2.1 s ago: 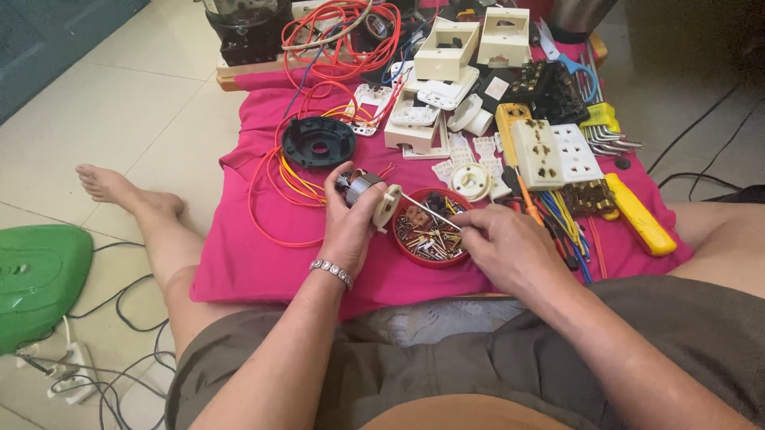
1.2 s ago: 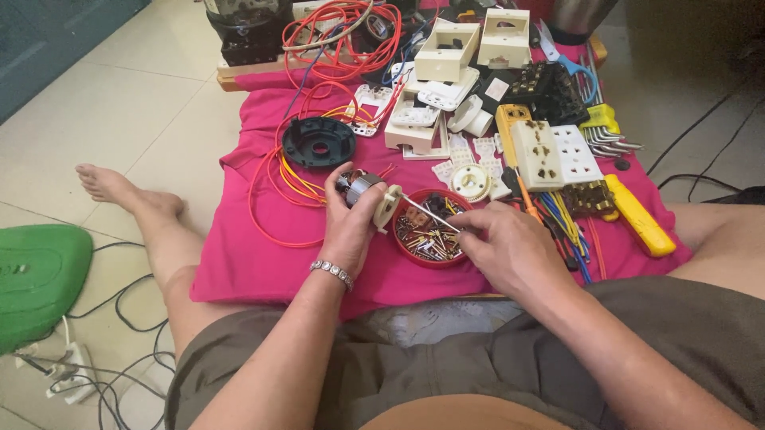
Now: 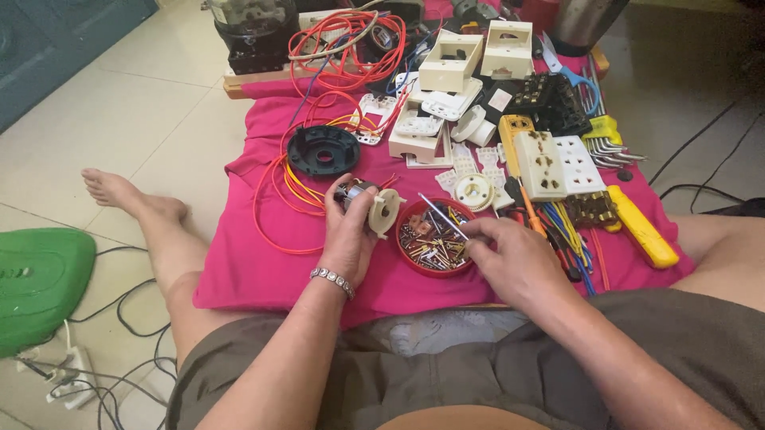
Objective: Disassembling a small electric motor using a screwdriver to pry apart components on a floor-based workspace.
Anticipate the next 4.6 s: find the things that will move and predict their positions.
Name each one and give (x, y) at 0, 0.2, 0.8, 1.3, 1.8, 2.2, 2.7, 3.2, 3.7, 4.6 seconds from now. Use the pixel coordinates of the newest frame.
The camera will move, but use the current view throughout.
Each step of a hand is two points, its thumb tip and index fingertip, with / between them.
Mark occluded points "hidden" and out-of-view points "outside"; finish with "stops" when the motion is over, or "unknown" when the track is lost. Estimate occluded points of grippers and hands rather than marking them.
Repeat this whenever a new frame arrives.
long red-handled screwdriver: (476, 247) (467, 238) (456, 210) (469, 180) (477, 199) (503, 248) (497, 256) (481, 262) (462, 241) (465, 252)
round cream plastic motor cover: (384, 211) (382, 211) (397, 204) (416, 187) stops
left hand: (377, 188)/(346, 175) (370, 184)/(346, 174) (371, 182)/(347, 170) (364, 185)/(346, 173) (372, 185)/(348, 172) (376, 192)/(352, 178) (374, 190)/(360, 165) (356, 177)/(359, 171) (340, 171)/(363, 177) (366, 171)/(358, 174)
right hand: (473, 250)/(463, 236) (443, 236)/(436, 223) (419, 197)/(424, 202) (443, 175)/(450, 176) (461, 197)/(449, 190) (488, 255)/(487, 232) (490, 267)/(477, 243) (493, 271)/(474, 256) (480, 266)/(468, 235) (480, 265)/(464, 243)

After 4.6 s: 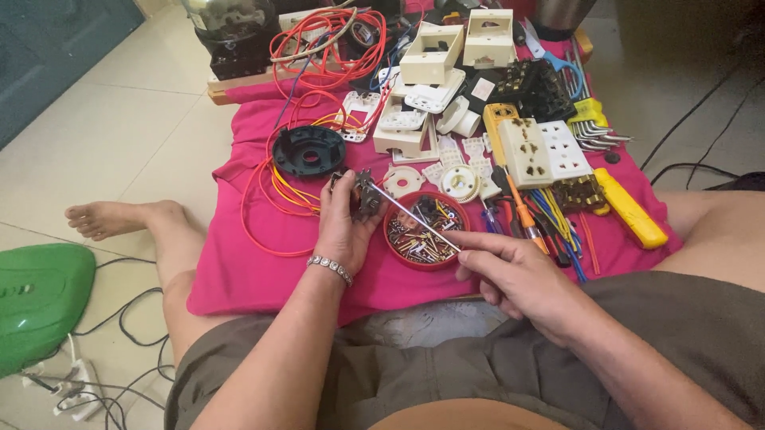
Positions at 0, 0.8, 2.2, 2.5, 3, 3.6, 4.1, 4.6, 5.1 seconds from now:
left hand: (350, 169)/(344, 173) (363, 170)/(344, 169) (362, 171)/(344, 171) (353, 169)/(343, 170) (346, 170)/(343, 171) (347, 171)/(341, 171) (364, 172)/(343, 170) stops
right hand: (466, 258)/(451, 236) (462, 258)/(446, 232) (472, 253)/(461, 242) (466, 271)/(459, 242) (467, 251)/(458, 245) (472, 257)/(455, 255) (469, 260)/(458, 249) (474, 257)/(463, 244) (472, 264)/(466, 243)

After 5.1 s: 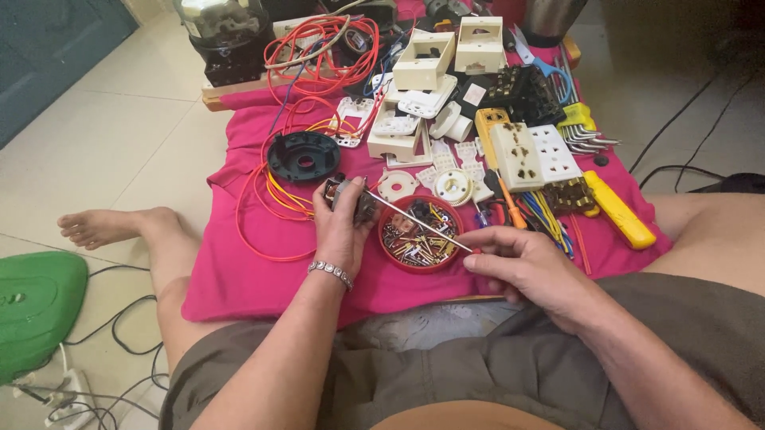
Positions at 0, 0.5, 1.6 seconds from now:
right hand: (468, 266)/(462, 245) (471, 257)/(459, 252) (453, 250)/(445, 252)

